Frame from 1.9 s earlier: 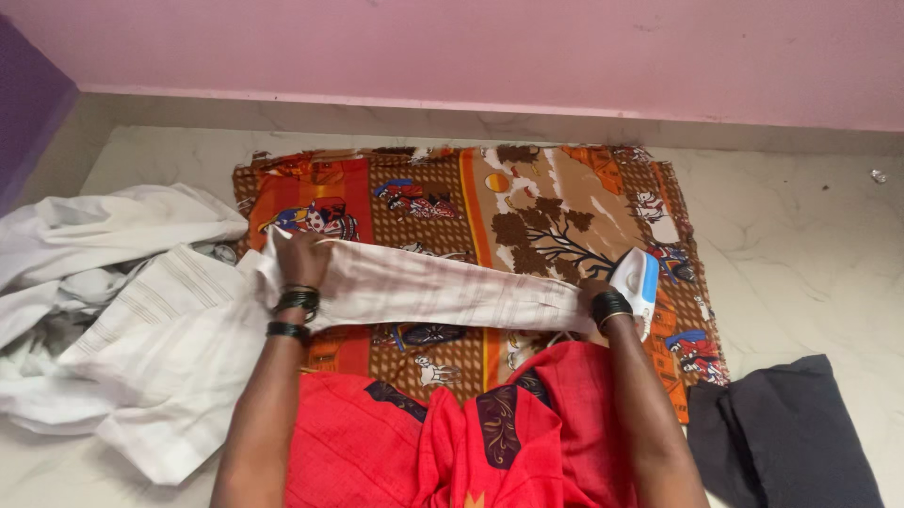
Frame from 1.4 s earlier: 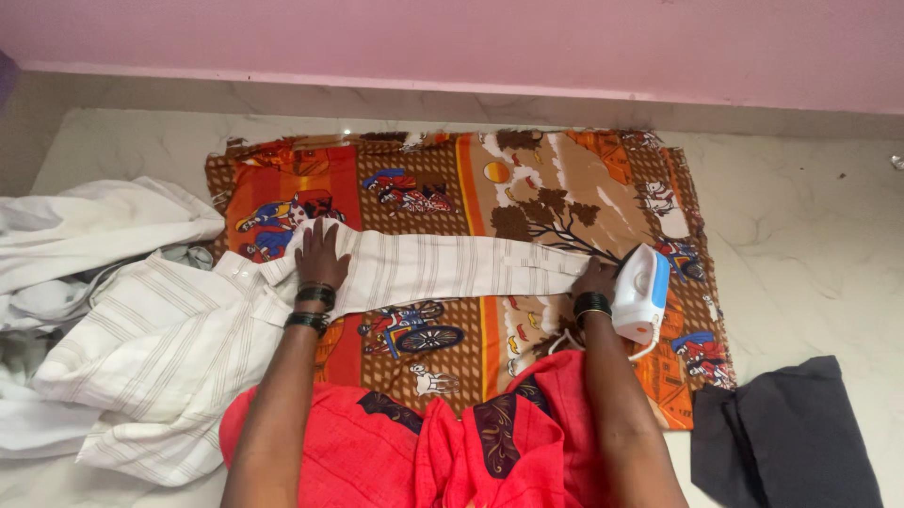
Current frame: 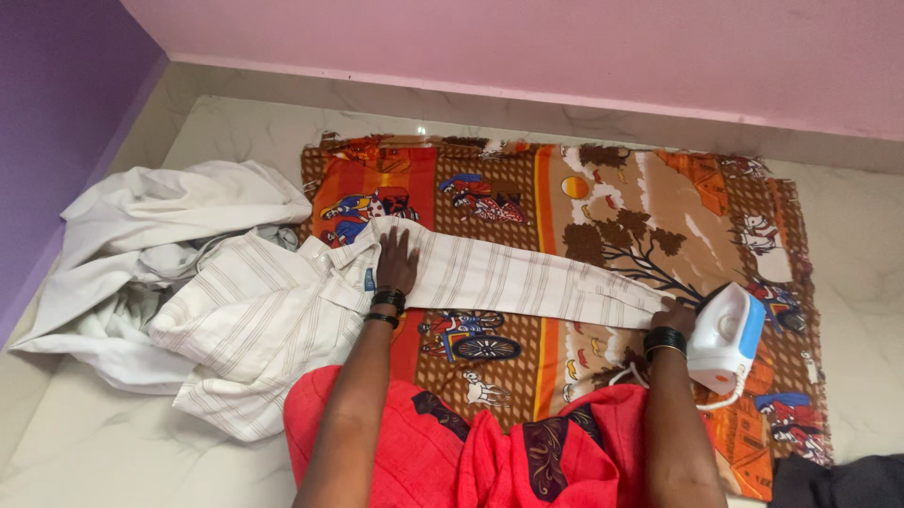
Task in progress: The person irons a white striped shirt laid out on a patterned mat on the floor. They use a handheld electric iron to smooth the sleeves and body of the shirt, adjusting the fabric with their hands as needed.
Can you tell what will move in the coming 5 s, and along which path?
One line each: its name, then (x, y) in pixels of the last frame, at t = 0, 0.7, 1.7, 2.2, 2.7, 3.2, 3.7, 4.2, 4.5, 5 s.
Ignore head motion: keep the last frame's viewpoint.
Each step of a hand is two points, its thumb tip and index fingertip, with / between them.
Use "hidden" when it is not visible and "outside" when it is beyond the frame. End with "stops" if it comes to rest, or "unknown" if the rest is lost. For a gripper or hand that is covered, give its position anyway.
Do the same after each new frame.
white striped shirt: (339, 289) (329, 279) (349, 274) (348, 268) (360, 275) stops
left hand: (416, 248)/(407, 229) (391, 241)/(388, 220) (448, 239)/(446, 225) (430, 240)/(418, 216) (470, 286)/(457, 259) (494, 356)/(479, 322) (498, 391)/(479, 339) (519, 386)/(517, 348) (549, 405)/(538, 355) (653, 377)/(645, 333)
right hand: (666, 306)/(662, 290) (670, 305)/(668, 290) (669, 302)/(672, 286) (669, 302)/(674, 286) (627, 306)/(634, 289) (627, 346)/(625, 331) (604, 382)/(606, 368) (576, 384)/(575, 359) (616, 376)/(616, 352) (713, 422)/(713, 397)

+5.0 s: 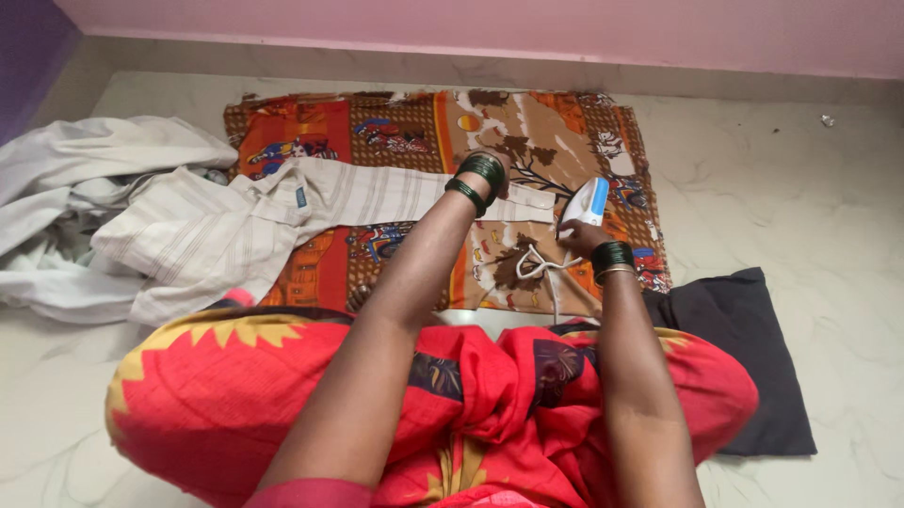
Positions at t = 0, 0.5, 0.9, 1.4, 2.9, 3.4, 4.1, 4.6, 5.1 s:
white and blue electric iron: (585, 207) (585, 207) (585, 207) (587, 201) (524, 193) (482, 196) (501, 200) (507, 190) (511, 194)
left hand: (503, 202)/(497, 178) (495, 303)/(494, 291) (487, 304)/(488, 298) (488, 302)/(490, 298) (442, 227)/(427, 187) stops
right hand: (558, 241)/(559, 228) (510, 288)/(501, 273) (535, 263)/(545, 252) (571, 222)/(575, 217) (524, 184)/(541, 162) (487, 195)/(490, 161) (501, 180)/(536, 174) (509, 167)/(544, 165) (515, 168)/(553, 169)

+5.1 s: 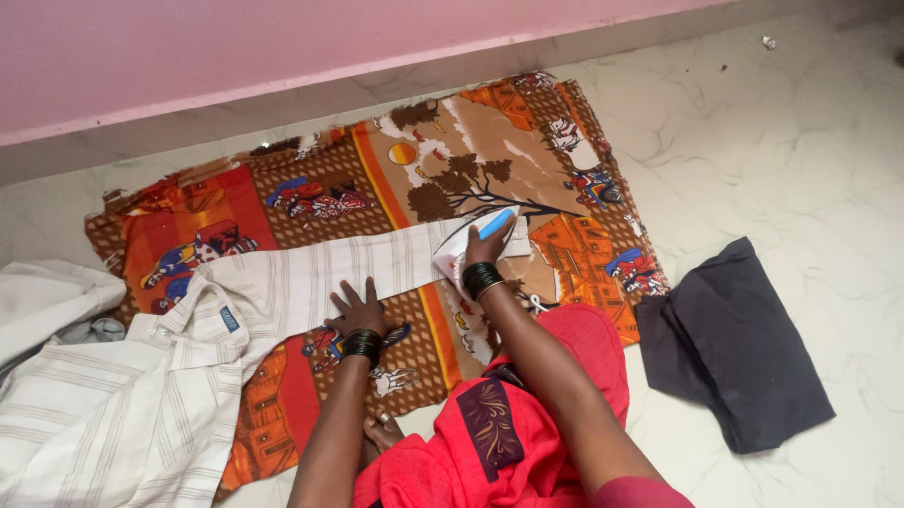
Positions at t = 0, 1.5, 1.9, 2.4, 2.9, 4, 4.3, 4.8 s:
white and blue electric iron: (473, 244) (389, 281) (378, 275) (390, 281) (344, 291) (314, 306) (312, 322) (303, 314)
left hand: (403, 325)/(369, 279) (333, 323)/(292, 292) (327, 322)/(285, 290) (325, 325)/(282, 292) (324, 328)/(277, 294) (223, 332)/(233, 306) (220, 334)/(233, 307) (226, 330)/(245, 303)
right hand: (474, 228)/(517, 217) (389, 278)/(394, 249) (381, 271)/(384, 240) (394, 279)/(393, 247) (347, 286)/(341, 256) (317, 303)/(309, 277) (314, 323)/(298, 298) (306, 311)/(297, 285)

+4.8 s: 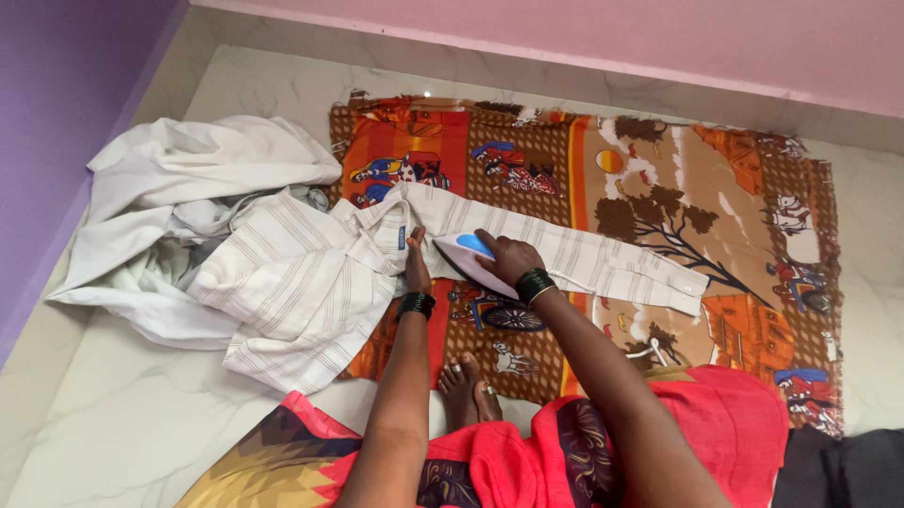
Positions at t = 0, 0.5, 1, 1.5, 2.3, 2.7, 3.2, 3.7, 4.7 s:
white and blue electric iron: (473, 260) (459, 229) (455, 235) (499, 247) (492, 236) (473, 232) (463, 221) (507, 245) (552, 261)
left hand: (408, 241)/(422, 226) (413, 238)/(427, 224) (421, 235)/(428, 219) (448, 252)/(441, 229) (447, 256)/(429, 225) (453, 260)/(424, 225) (456, 262)/(426, 224) (458, 261)/(424, 220) (514, 274)/(506, 245)
right hand: (478, 259)/(480, 232) (460, 224)/(474, 201) (455, 231)/(468, 202) (501, 240)/(518, 215) (497, 229)/(503, 201) (477, 223)/(481, 196) (467, 216)/(474, 188) (511, 239)/(525, 211) (556, 265)/(575, 229)

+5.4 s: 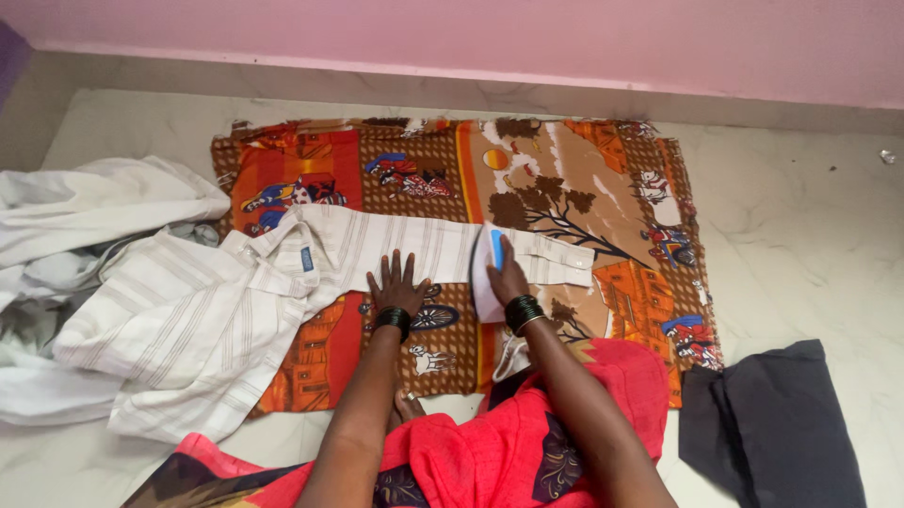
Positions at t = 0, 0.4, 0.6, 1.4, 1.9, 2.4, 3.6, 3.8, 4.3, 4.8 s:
white and blue electric iron: (489, 268) (487, 261) (496, 270) (517, 265) (535, 264) (524, 280) (482, 287) (488, 286) (541, 252) (463, 267)
left hand: (429, 280)/(410, 253) (428, 281)/(409, 254) (426, 280)/(407, 253) (426, 284)/(407, 255) (425, 283)/(407, 255) (427, 283)/(408, 255) (424, 292)/(404, 262) (426, 297)/(398, 265) (430, 304)/(381, 263) (428, 305)/(379, 263)
right hand: (490, 267)/(507, 235) (484, 261)/(511, 236) (494, 255)/(506, 254) (523, 241)/(532, 249) (539, 241)/(560, 252) (528, 257)/(541, 262) (479, 289)/(492, 258) (497, 299)/(508, 275) (543, 256)/(563, 236) (478, 275)/(476, 241)

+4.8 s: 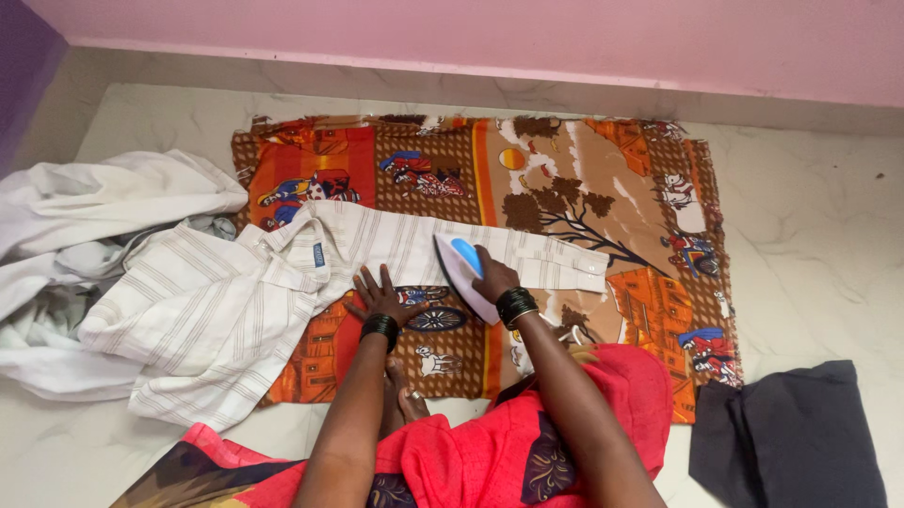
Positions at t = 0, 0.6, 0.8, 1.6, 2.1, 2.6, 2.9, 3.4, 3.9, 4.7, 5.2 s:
white striped shirt: (291, 272) (291, 272) (291, 272) (291, 272) (291, 272) (291, 272) (280, 279) (274, 278) (270, 276) (273, 279) (296, 273)
white and blue electric iron: (465, 272) (458, 279) (439, 270) (494, 264) (446, 273) (437, 281) (430, 279) (409, 254) (424, 259) (363, 260) (439, 257)
left hand: (428, 309)/(380, 264) (430, 310)/(382, 265) (430, 310)/(382, 266) (429, 309)/(382, 265) (428, 309)/(381, 265) (404, 276)/(377, 260) (351, 223)/(340, 211) (333, 221)/(323, 208) (323, 214)/(303, 205) (316, 218)/(305, 214) (387, 222)/(387, 213)
right hand: (479, 282)/(480, 246) (471, 283)/(470, 251) (454, 275)/(450, 243) (501, 269)/(511, 239) (459, 278)/(459, 248) (450, 282)/(444, 255) (442, 276)/(433, 251) (427, 253)/(416, 229) (435, 255)/(433, 228) (378, 261)/(375, 234) (446, 260)/(454, 238)

